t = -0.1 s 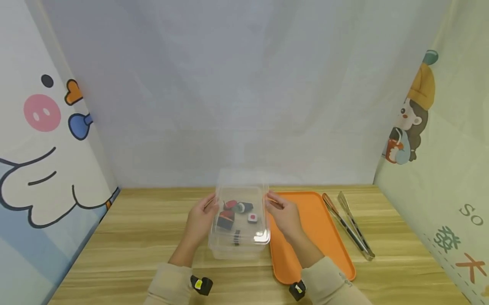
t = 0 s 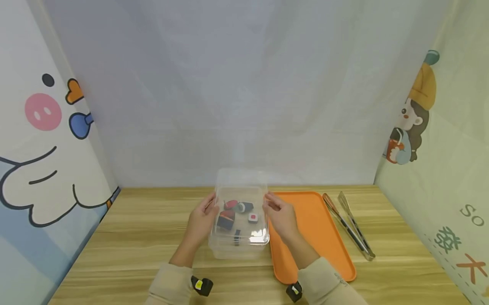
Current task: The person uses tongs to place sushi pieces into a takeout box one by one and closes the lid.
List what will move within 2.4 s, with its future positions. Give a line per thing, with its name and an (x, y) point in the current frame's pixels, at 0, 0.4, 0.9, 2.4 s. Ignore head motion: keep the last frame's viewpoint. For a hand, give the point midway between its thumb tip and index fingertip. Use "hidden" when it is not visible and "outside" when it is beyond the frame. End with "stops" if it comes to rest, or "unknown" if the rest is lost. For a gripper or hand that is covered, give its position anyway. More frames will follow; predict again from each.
clear plastic lid: (241, 206) (239, 210) (239, 217) (239, 218)
left hand: (216, 196) (216, 200) (218, 205) (220, 217)
right hand: (260, 197) (254, 201) (252, 205) (250, 213)

